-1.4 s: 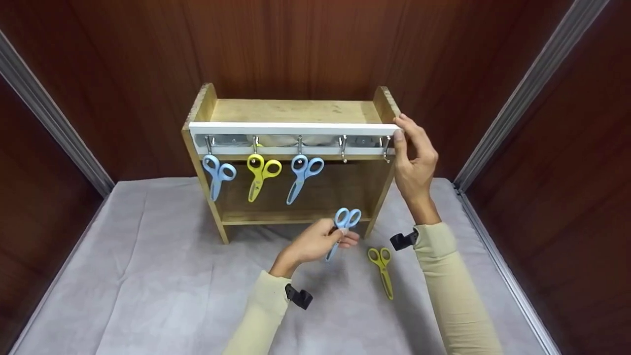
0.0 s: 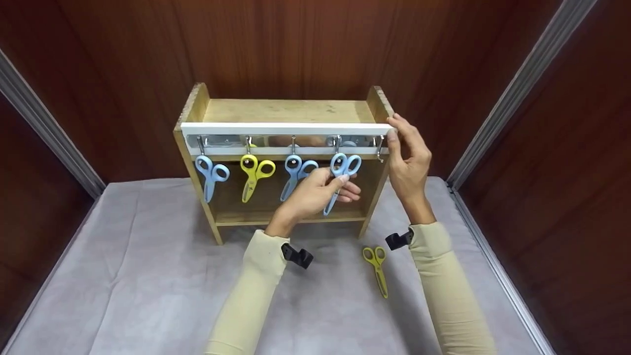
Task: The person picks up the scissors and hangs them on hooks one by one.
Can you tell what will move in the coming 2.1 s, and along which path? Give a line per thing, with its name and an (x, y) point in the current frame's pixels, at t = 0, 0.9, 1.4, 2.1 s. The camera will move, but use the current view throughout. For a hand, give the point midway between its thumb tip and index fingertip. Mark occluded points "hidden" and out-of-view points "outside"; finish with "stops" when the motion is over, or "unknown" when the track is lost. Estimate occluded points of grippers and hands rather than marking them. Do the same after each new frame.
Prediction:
left hand: (357, 175) (352, 179) (338, 181) (312, 186)
right hand: (395, 123) (394, 123) (394, 123) (395, 156)

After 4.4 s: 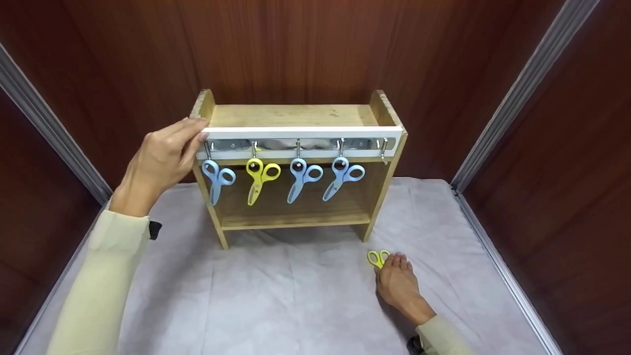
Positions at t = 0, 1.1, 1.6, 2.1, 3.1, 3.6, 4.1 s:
yellow scissors: (381, 265) (389, 248) (384, 240) (380, 222) (390, 181) (388, 181) (380, 175)
right hand: (390, 258) (391, 252) (381, 234) (377, 218) (386, 175) stops

